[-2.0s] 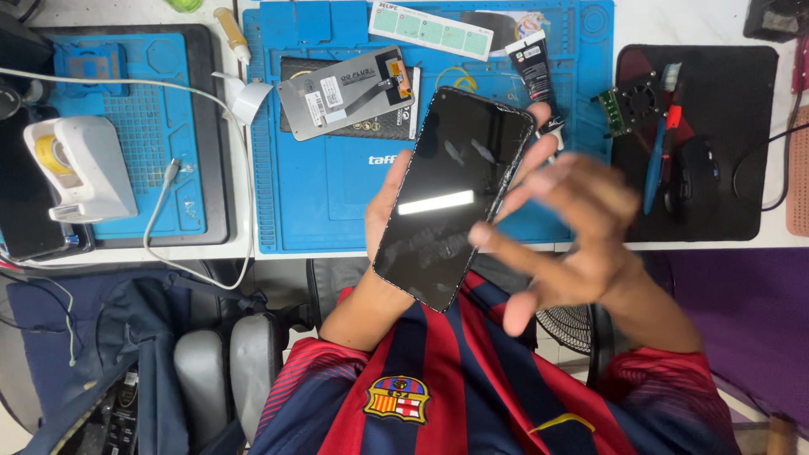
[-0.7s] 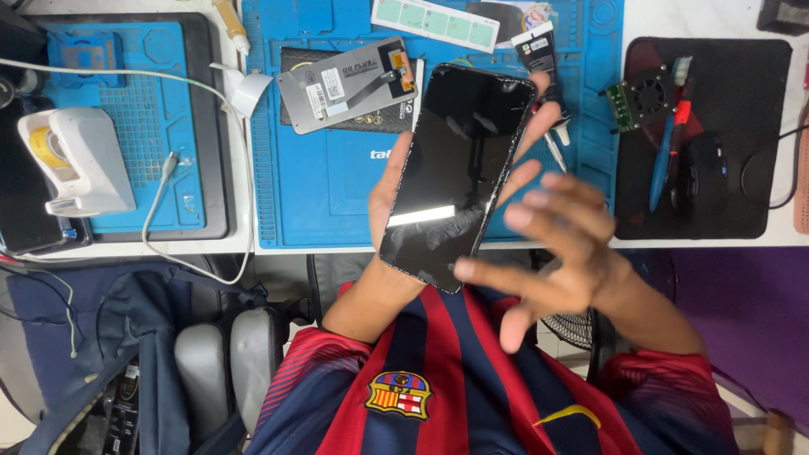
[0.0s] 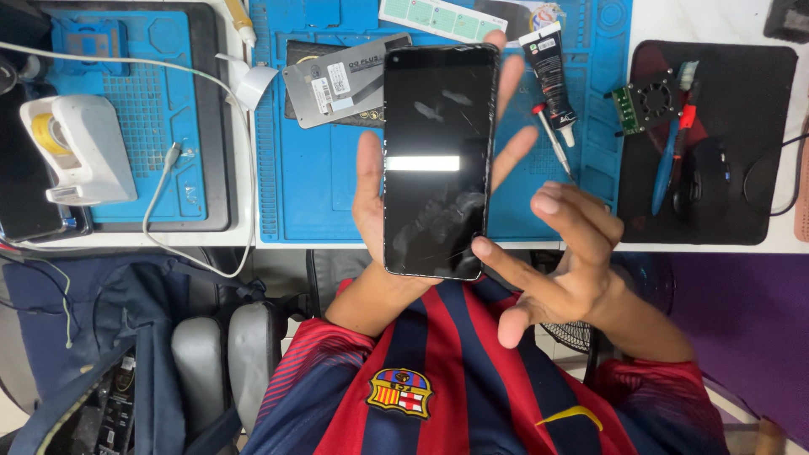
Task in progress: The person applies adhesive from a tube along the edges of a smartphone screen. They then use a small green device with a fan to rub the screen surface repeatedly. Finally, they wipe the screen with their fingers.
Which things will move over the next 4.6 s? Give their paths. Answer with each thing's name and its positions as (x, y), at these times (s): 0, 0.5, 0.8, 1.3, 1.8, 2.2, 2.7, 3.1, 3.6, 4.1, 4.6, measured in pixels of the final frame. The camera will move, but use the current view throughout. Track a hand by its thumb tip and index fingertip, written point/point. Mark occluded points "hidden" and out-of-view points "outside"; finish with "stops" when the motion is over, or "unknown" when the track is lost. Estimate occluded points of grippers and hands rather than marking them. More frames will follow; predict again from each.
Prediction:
black smartphone: (439, 162) (379, 163) (380, 163) (394, 151) (416, 145) (403, 147) (438, 141) (493, 157) (512, 167) stops
left hand: (359, 123)/(449, 42) (307, 179)/(328, 68) (306, 173)/(328, 68) (317, 150)/(350, 47) (340, 125)/(388, 39) (329, 137)/(362, 39) (373, 116)/(421, 56) (455, 121)/(519, 105) (491, 131)/(545, 108) (493, 134)/(551, 121) (498, 135)/(556, 136)
right hand: (507, 351)/(477, 246) (481, 335)/(484, 231) (466, 354)/(451, 255) (464, 350)/(450, 255) (539, 317)/(495, 211) (493, 325)/(487, 217) (453, 344)/(438, 244) (477, 352)/(439, 261) (485, 345)/(456, 245) (479, 360)/(447, 263) (479, 357)/(457, 269)

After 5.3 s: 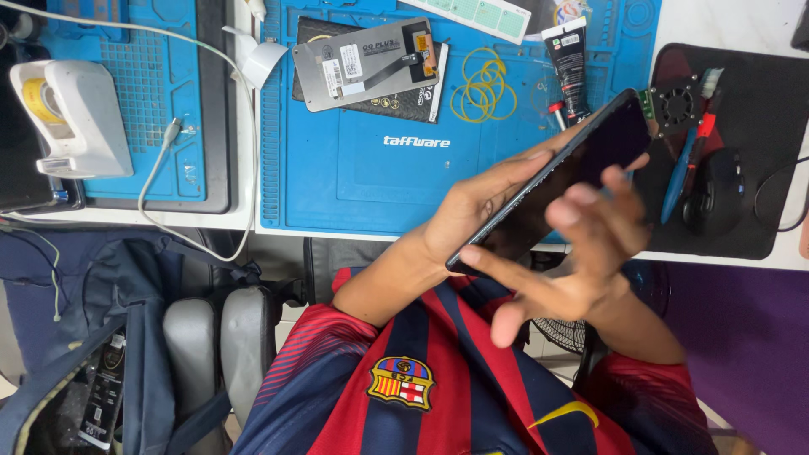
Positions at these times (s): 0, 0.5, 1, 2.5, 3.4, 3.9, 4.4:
black smartphone: (551, 183) (548, 183) (550, 187) (550, 196) (538, 208) (557, 213) (547, 224)
left hand: (544, 153)/(596, 142) (545, 155)/(597, 136) (540, 159)/(594, 141) (532, 172)/(590, 150) (541, 205)/(570, 152) (528, 178)/(595, 156) (531, 184)/(592, 176)
right hand: (497, 354)/(475, 246) (504, 359)/(478, 236) (545, 319)/(576, 208) (579, 282)/(651, 193) (527, 325)/(548, 256) (593, 293)/(679, 200) (655, 315)/(744, 189)

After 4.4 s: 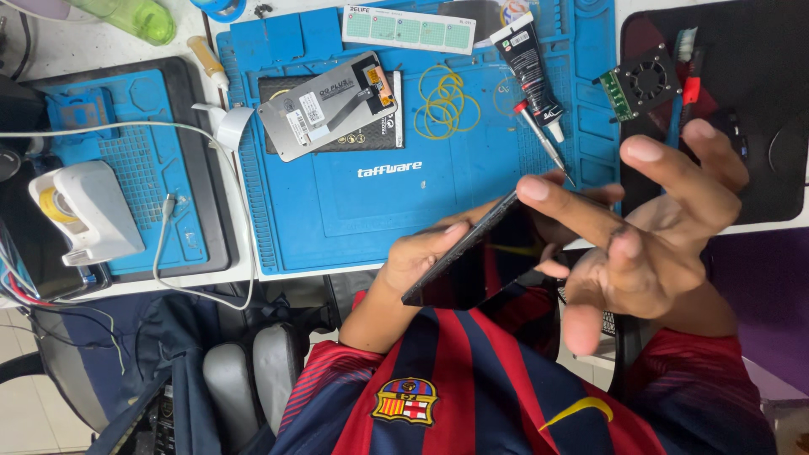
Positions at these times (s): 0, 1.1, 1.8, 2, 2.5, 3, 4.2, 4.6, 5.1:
black smartphone: (490, 250) (496, 263) (496, 261) (495, 254) (491, 251) (494, 248) (495, 237) (458, 212) (401, 205)
left hand: (456, 220)/(541, 187) (457, 229)/(548, 213) (457, 226)/(536, 203) (461, 219)/(512, 198) (461, 214)/(523, 195) (457, 209)/(535, 179) (447, 202)/(500, 196) (401, 190)/(453, 145) (340, 233)/(390, 132)
right hand: (590, 347)/(615, 229) (600, 358)/(645, 236) (592, 361)/(585, 227) (545, 363)/(522, 244) (546, 353)/(561, 205) (560, 341)/(598, 213) (481, 364)/(468, 251) outside/(416, 374) (424, 320)/(547, 262)

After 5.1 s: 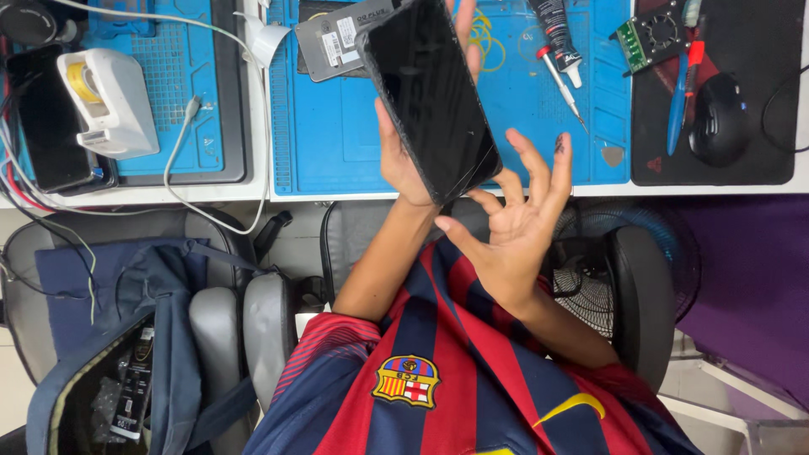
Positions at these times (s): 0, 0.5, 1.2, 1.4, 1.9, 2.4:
black smartphone: (430, 99) (451, 108) (471, 105) stops
left hand: (377, 93)/(431, 15) (346, 109)/(414, 72) (431, 144)/(417, 61) (429, 143)/(417, 66) (427, 150)/(415, 63) (127, 50)/(106, 40)
right hand: (438, 223)/(564, 149) (480, 159)/(586, 46) (519, 139)/(592, 12) (553, 105)/(592, 42) (555, 46)/(557, 33) (497, 27)/(500, 29)

